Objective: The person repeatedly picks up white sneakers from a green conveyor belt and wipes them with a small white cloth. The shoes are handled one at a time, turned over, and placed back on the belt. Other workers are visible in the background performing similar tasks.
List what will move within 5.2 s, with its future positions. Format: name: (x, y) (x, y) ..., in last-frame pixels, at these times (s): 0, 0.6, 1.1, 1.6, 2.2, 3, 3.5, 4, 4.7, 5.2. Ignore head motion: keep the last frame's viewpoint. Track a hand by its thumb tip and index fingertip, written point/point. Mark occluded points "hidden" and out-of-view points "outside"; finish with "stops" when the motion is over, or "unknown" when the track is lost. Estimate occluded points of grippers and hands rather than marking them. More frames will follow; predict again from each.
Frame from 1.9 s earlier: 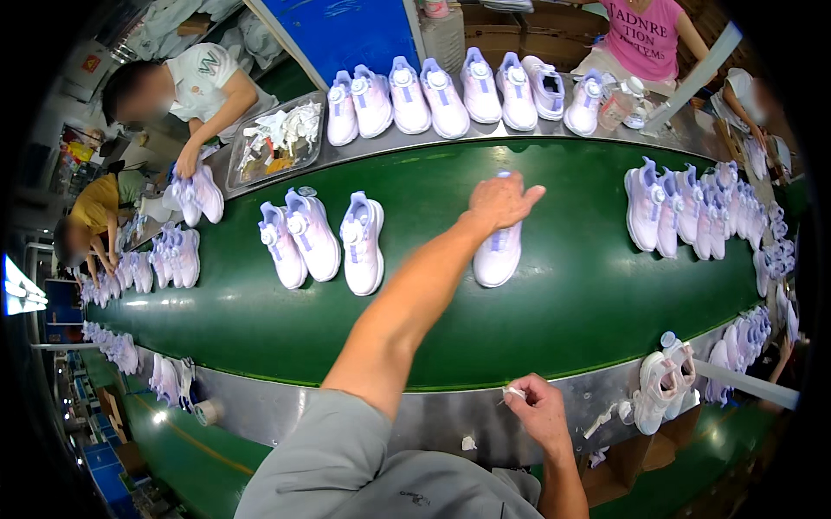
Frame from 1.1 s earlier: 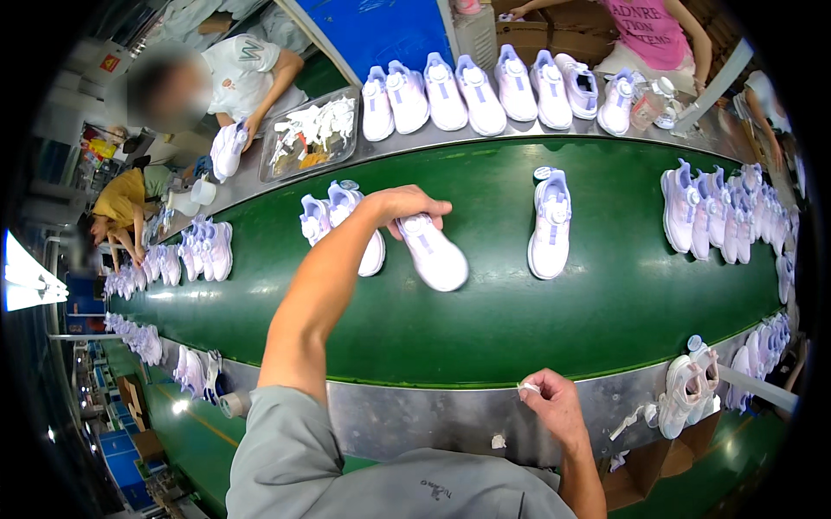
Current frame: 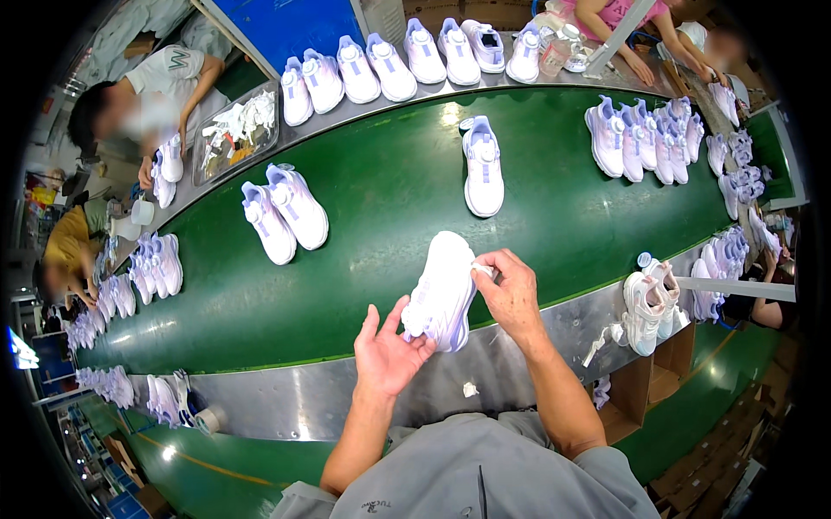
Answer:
white and lilac sneaker: (443, 291) (437, 278) (425, 272) (422, 270) (415, 264) (480, 147) (475, 138) stops
white and lilac sneaker: (299, 206) (299, 206) (299, 206) (299, 206) (299, 206) (299, 206) (299, 206) (325, 194) (414, 277) (410, 288)
small white cloth: (483, 270) (473, 297) (459, 328) (462, 292) (455, 324) (489, 342) (487, 337) (477, 333) (463, 252) (463, 256)
left hand: (368, 307)/(407, 298) (365, 300)/(403, 293) (359, 298)/(393, 288) (352, 298)/(390, 286) (351, 293)/(385, 281) (508, 136)/(474, 137) (472, 146)/(447, 141) (347, 169)/(321, 189) (424, 321)/(393, 311) (433, 332)/(401, 318)
right hand: (476, 272)/(480, 266) (465, 300)/(471, 294) (458, 331)/(459, 325) (458, 296)/(462, 289) (455, 325)/(457, 319) (485, 343)/(491, 340) (482, 339)/(487, 334) (471, 334)/(476, 332) (456, 255)/(460, 250) (455, 259)/(459, 252)

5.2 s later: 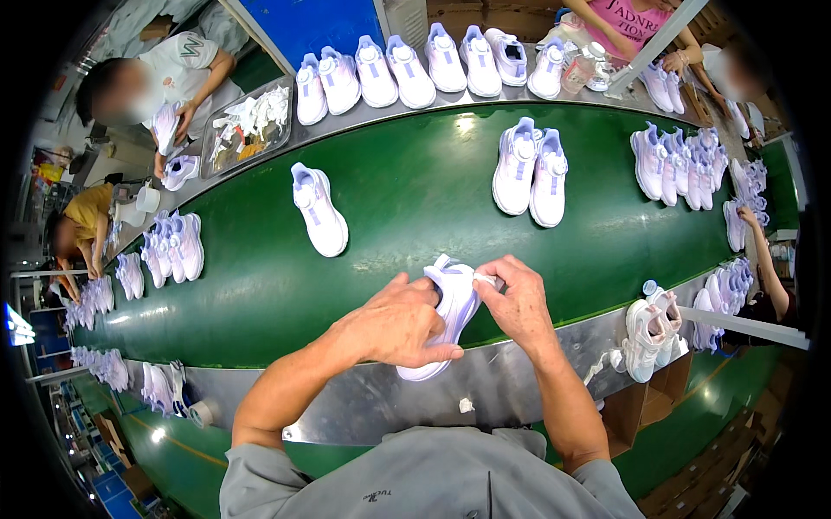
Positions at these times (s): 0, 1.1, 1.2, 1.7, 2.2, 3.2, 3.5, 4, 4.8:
white and lilac sneaker: (439, 318) (420, 303) (418, 299) (419, 321) (413, 324) (434, 239) (458, 194) (468, 173) (468, 173)
white and lilac sneaker: (319, 210) (319, 210) (319, 210) (319, 210) (319, 210) (319, 210) (319, 210) (319, 210) (386, 251)
small white cloth: (487, 279) (458, 346) (452, 354) (477, 279) (470, 286) (453, 362) (469, 361) (473, 353) (469, 327)
left hand: (453, 357)/(420, 338) (438, 290)/(406, 301) (434, 284)/(397, 297) (426, 328)/(386, 323) (428, 326)/(391, 322) (470, 214)/(431, 233) (493, 162)/(464, 176) (403, 169)/(362, 177) (341, 233)/(356, 247)
right hand: (479, 282)/(483, 274) (456, 350)/(456, 342) (450, 358)/(450, 350) (471, 282)/(474, 275) (464, 290)/(465, 284) (451, 366)/(453, 360) (465, 365)/(468, 359) (465, 356)/(469, 352) (462, 329)/(464, 326)

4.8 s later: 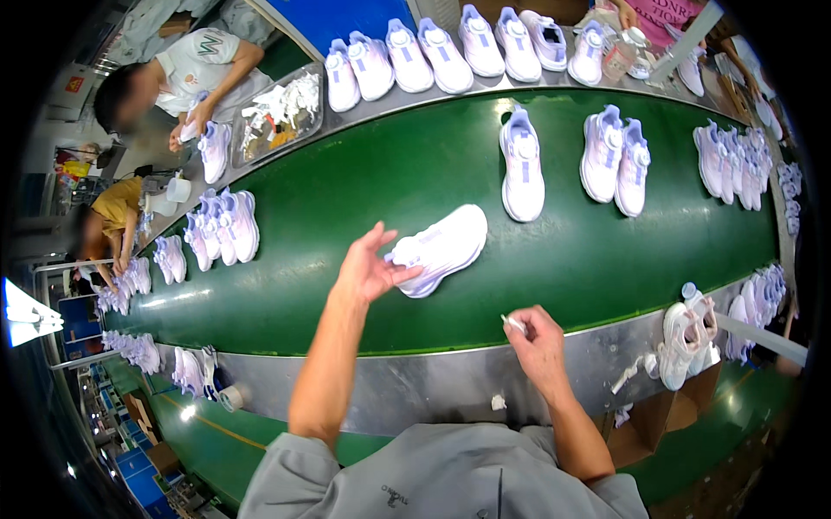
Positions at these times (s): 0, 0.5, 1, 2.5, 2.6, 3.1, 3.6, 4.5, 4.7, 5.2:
white and lilac sneaker: (439, 250) (440, 271) (443, 272) (442, 268) (446, 267) (446, 266) (447, 239) (497, 165) (502, 159) (502, 159)
small white cloth: (515, 324) (493, 264) (482, 241) (480, 291) (477, 281) (473, 317) (473, 351) (494, 361) (491, 361) (461, 368)
left hand: (383, 223)/(398, 237) (386, 274)/(415, 279) (394, 273)/(423, 277) (398, 270)/(426, 273) (399, 270)/(427, 273) (401, 269)/(428, 272) (394, 213)/(416, 224) (521, 109)/(506, 112) (471, 174)/(468, 187) (409, 394)/(412, 395)
right hand: (508, 327)/(511, 324) (489, 267)/(492, 262) (475, 245)/(478, 238) (475, 297)/(479, 291) (473, 286)/(476, 281) (473, 318)/(475, 313) (472, 353)/(474, 348) (491, 362)/(496, 355) (483, 365)/(488, 358) (456, 375)/(456, 366)

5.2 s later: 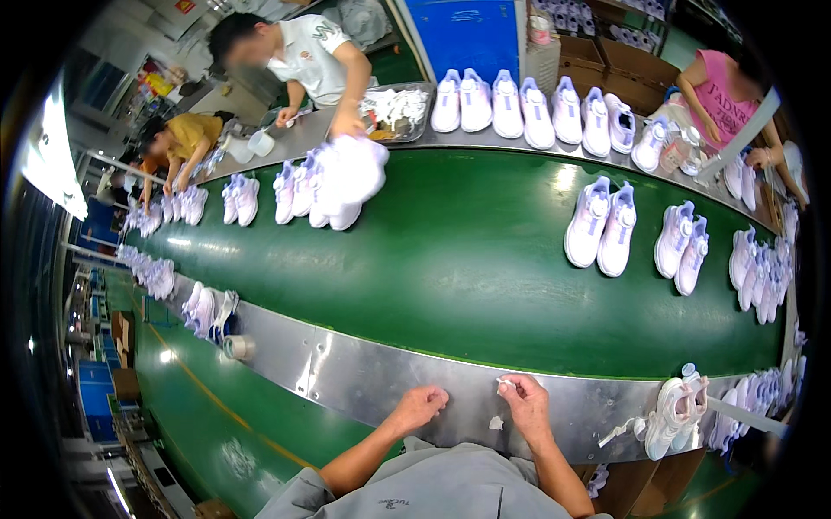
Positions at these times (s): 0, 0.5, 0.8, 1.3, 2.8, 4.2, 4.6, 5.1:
white and lilac sneaker: (364, 171) (364, 171) (364, 171) (364, 171) (494, 270) (481, 296) (477, 293) (468, 287)
small white cloth: (506, 383) (512, 392) (504, 398) (499, 390) (536, 283) (509, 298) (497, 308) (485, 328)
left hand: (447, 397)/(447, 400) (439, 367)/(436, 363) (399, 222)/(402, 202) (401, 190)/(414, 184) (453, 282)/(461, 263) (450, 312)/(464, 297) (448, 303)/(460, 287) (439, 285)/(449, 268)
right hand: (501, 387)/(502, 380) (507, 393)/(508, 388) (499, 399)/(500, 395) (496, 390)/(496, 387) (531, 287)/(532, 283) (506, 302)/(511, 290) (497, 317)/(501, 299) (490, 340)/(489, 321)

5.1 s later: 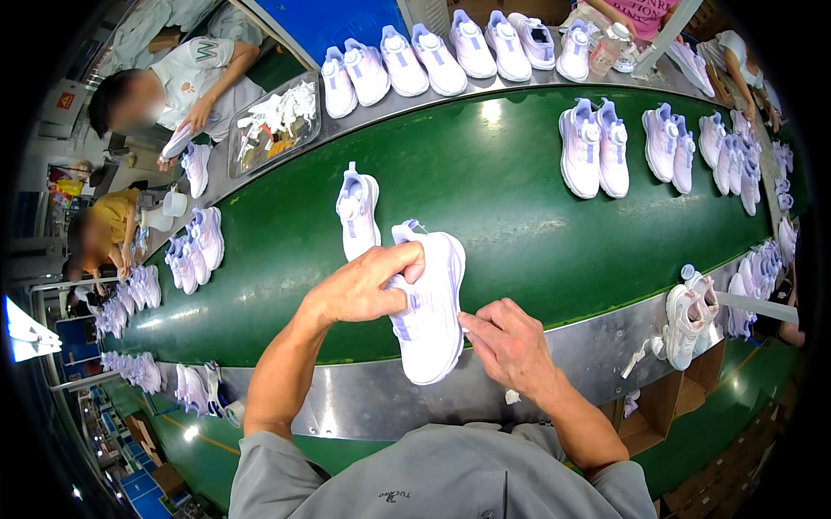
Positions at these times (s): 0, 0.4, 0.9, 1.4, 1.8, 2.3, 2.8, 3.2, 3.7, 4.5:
white and lilac sneaker: (427, 305) (416, 295) (419, 324) (425, 312) (434, 275) (499, 185) (517, 173) stops
white and lilac sneaker: (358, 214) (358, 214) (358, 214) (358, 214) (358, 214) (358, 214) (388, 199) (401, 212) (451, 245) (449, 269)
small white cloth: (465, 326) (453, 352) (467, 270) (467, 298) (471, 370) (507, 358) (496, 360) (496, 355) (504, 273) (497, 256)
left hand: (396, 300)/(399, 277) (387, 284)/(386, 265) (383, 316)/(389, 295) (389, 305)/(393, 280) (410, 268)/(408, 248) (514, 177)/(505, 163) (392, 176)/(385, 170) (392, 213)/(391, 214) (388, 279)/(399, 267) (398, 304)/(412, 290)
right hand: (475, 335)/(467, 317) (466, 363)/(456, 348) (474, 279)/(467, 264) (471, 307)/(467, 287) (478, 373)/(470, 357) (503, 366)/(506, 358) (492, 365)/(498, 358) (492, 361)/(496, 355) (502, 276)/(502, 270) (492, 261)/(495, 252)

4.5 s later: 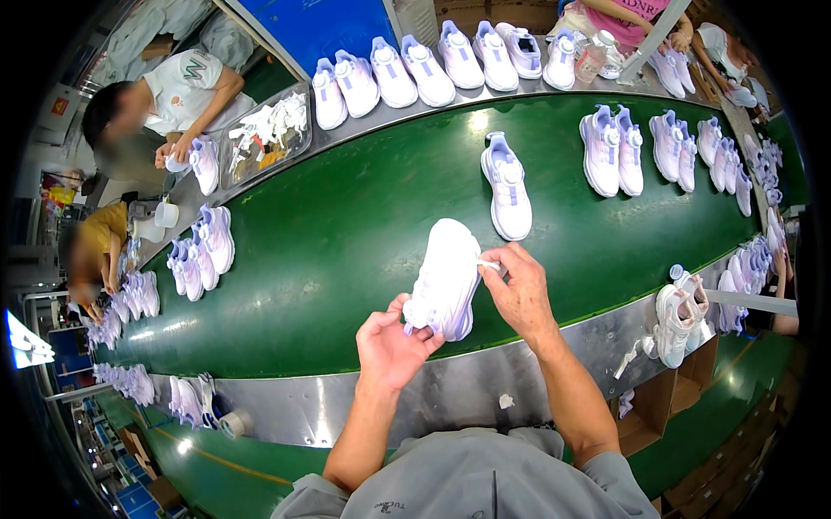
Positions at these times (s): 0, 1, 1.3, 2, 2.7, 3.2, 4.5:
white and lilac sneaker: (444, 279) (428, 268) (422, 266) (423, 263) (469, 213) (505, 181) (552, 174)
small white cloth: (488, 265) (461, 329) (477, 321) (465, 323) (487, 356) (500, 356) (539, 385)
left hand: (392, 313)/(405, 299) (384, 303)/(394, 286) (377, 302)/(388, 283) (379, 301)/(387, 282) (468, 206)/(462, 204) (518, 169)/(513, 165) (487, 385)/(489, 379)
right hand: (484, 270)/(487, 261) (462, 333)/(462, 325) (475, 325)/(475, 318) (465, 327)/(465, 319) (485, 359)/(484, 355) (496, 358)/(497, 351) (540, 385)/(536, 377)

